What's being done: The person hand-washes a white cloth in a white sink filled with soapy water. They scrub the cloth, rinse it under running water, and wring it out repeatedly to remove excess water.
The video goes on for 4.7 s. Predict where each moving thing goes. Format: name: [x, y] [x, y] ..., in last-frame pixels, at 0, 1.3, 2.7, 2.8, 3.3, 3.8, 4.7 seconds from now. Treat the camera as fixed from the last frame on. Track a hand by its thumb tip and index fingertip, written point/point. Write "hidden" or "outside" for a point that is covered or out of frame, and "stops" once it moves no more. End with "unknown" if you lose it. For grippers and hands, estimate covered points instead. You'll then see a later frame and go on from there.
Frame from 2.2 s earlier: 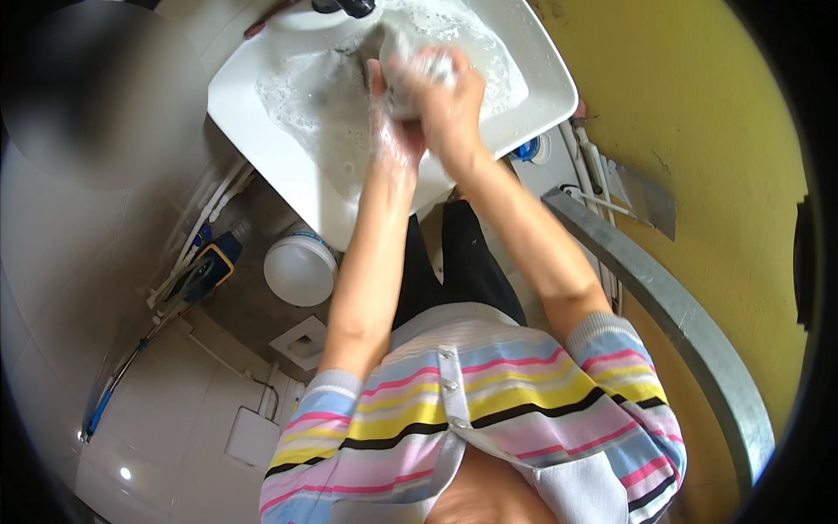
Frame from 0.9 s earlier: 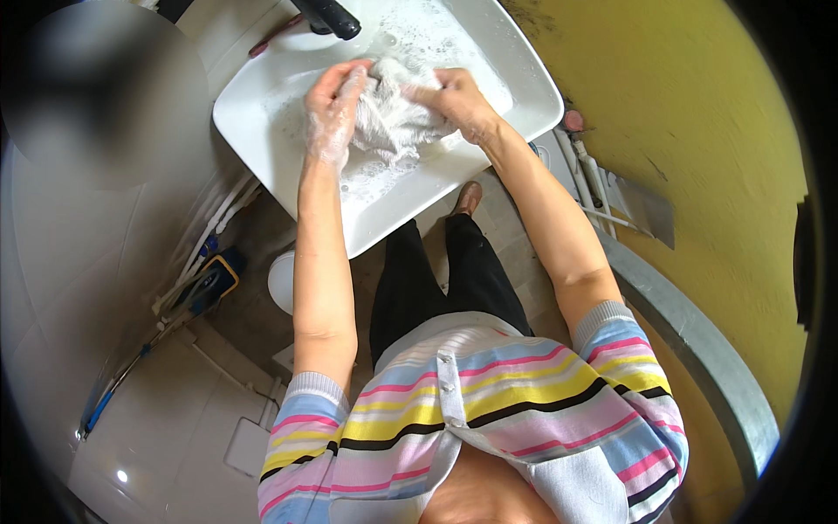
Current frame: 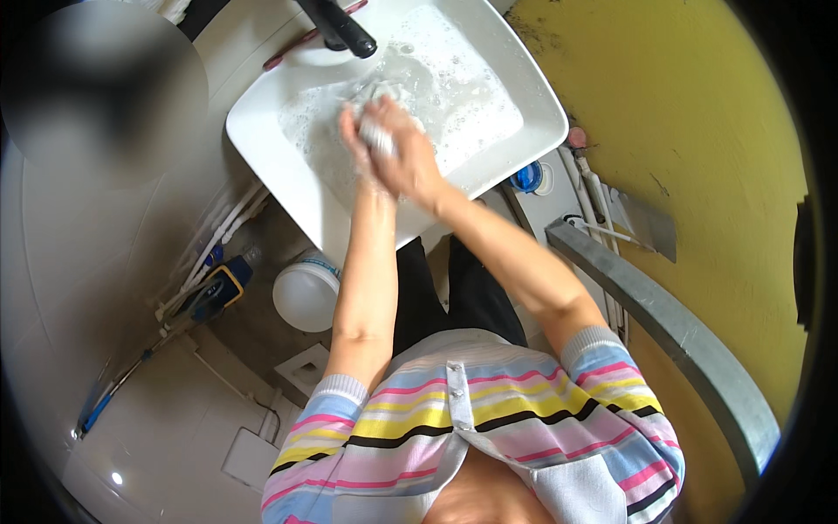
white cloth: [375, 121] [393, 106] [395, 111] [394, 101] [406, 111] [415, 124] [408, 122]
left hand: [353, 106]/[385, 92] [373, 99]/[390, 90] [379, 104]/[400, 93] [372, 102]/[398, 94] [373, 112]/[377, 96] [386, 98]/[405, 91] [378, 115]/[383, 108]
right hand: [375, 116]/[375, 86] [384, 87]/[384, 64] [391, 89]/[388, 69] [392, 106]/[388, 81] [393, 118]/[377, 82] [430, 82]/[425, 57] [454, 68]/[453, 81]

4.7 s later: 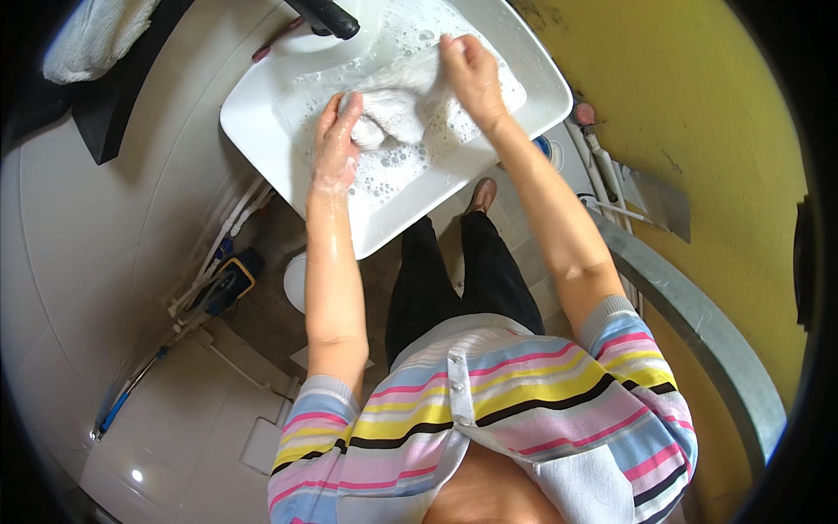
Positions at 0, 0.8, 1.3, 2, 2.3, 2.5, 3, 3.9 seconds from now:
white cloth: [395, 102] [391, 101] [385, 112] [341, 116] [347, 123] [348, 117] [368, 98] [360, 95]
left hand: [363, 97]/[370, 90] [357, 87]/[378, 78] [341, 93]/[362, 86] [279, 117]/[309, 112] [279, 122]/[306, 124] [280, 113]/[304, 134] [352, 116]/[340, 115] [364, 114]/[363, 87]
right hand: [437, 44]/[439, 58] [352, 110]/[354, 102] [375, 69]/[386, 88] [385, 104]/[384, 105] [391, 98]/[395, 99] [399, 83]/[402, 82] [396, 57]/[405, 63] [350, 114]/[344, 91]

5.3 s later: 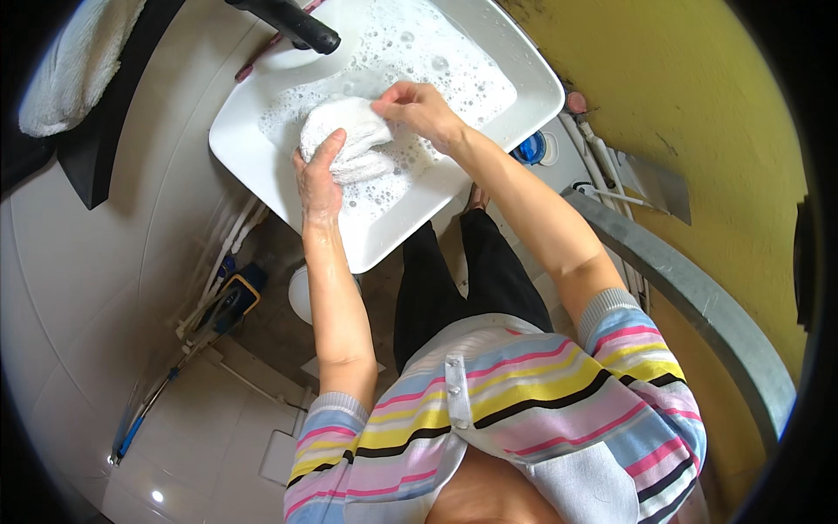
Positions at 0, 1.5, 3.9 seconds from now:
white cloth: [348, 138] [372, 112] [368, 120]
left hand: [340, 129]/[333, 112] [361, 103]/[369, 93] [332, 111]/[358, 92]
right hand: [375, 101]/[385, 110] [395, 77]/[386, 72] [358, 101]/[340, 85]

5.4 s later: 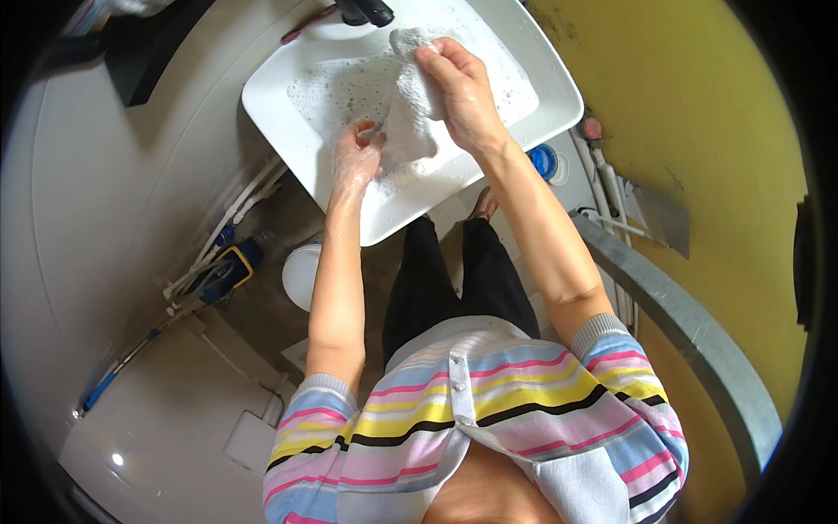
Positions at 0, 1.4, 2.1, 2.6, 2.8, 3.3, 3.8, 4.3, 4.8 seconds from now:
white cloth: [414, 98] [383, 121] [408, 118] [385, 113] [404, 100] [411, 113] [406, 108] [412, 117] [405, 98]
left hand: [373, 126]/[371, 124] [327, 104]/[356, 88] [361, 96]/[366, 97] [378, 79]/[412, 74] [386, 75]/[409, 72] [346, 83]/[365, 81] [408, 116]/[390, 77] [392, 127]/[386, 110] [398, 116]/[357, 95]
right hand: [424, 50]/[419, 56] [422, 135]/[420, 89] [441, 71]/[441, 79] [375, 105]/[387, 102] [388, 68]/[402, 87] [451, 45]/[459, 67] [414, 114]/[399, 77] [433, 113]/[434, 106] [446, 117]/[429, 98]

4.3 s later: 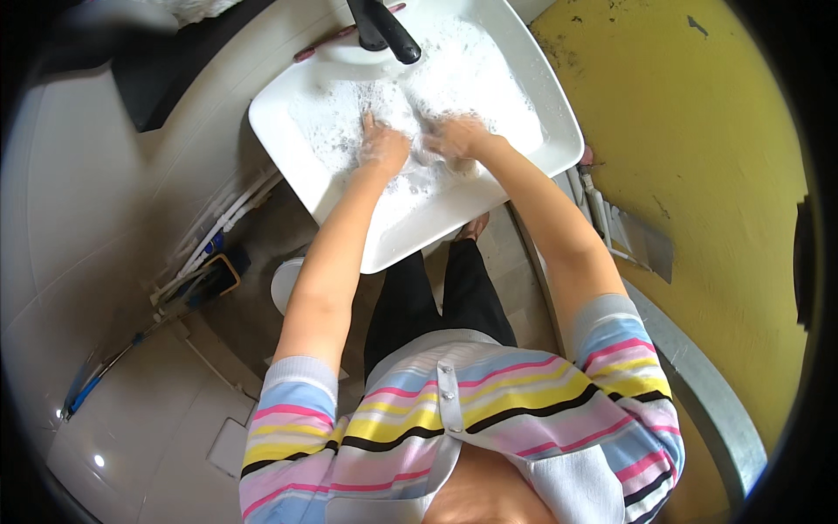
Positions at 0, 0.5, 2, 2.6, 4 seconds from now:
white cloth: [419, 141] [414, 121] [406, 118] [399, 127] [413, 120]
left hand: [398, 150]/[393, 132] [407, 140]/[366, 114] [348, 134]/[326, 139] [385, 148]/[355, 114] [400, 144]/[344, 138]
right hand: [441, 139]/[441, 131] [452, 143]/[436, 122] [457, 77]/[450, 70] [434, 117]/[410, 90] [447, 140]/[446, 124]

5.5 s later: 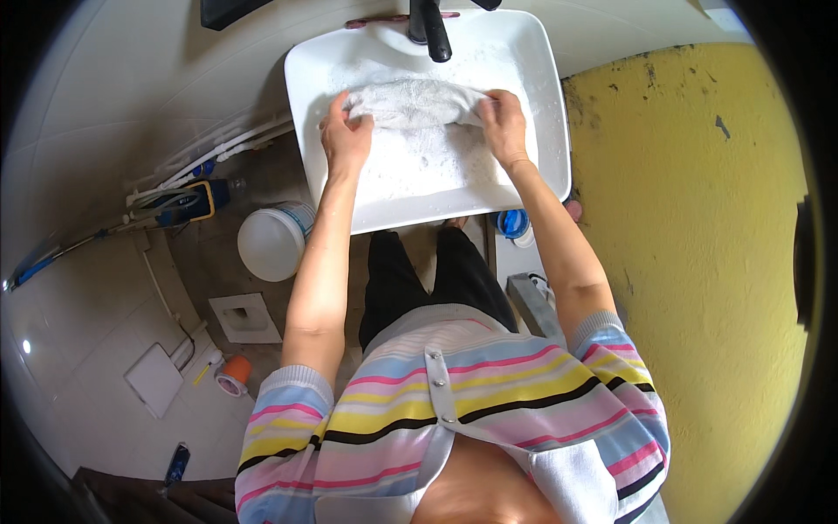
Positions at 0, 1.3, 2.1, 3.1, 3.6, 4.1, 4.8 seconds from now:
white cloth: [416, 103] [423, 118] [425, 121] [433, 115] [431, 93] [484, 72] [431, 128]
left hand: [372, 113]/[350, 96] [383, 80]/[405, 87] [395, 94]/[412, 94] [412, 155]/[401, 110] [429, 105]/[423, 101] [433, 110]/[423, 111] [426, 119]/[435, 113]
right hand: [482, 103]/[485, 99] [415, 155]/[412, 116] [410, 101]/[422, 106] [467, 127]/[465, 108] [428, 106]/[432, 93] [528, 63]/[525, 57] [438, 124]/[434, 105]

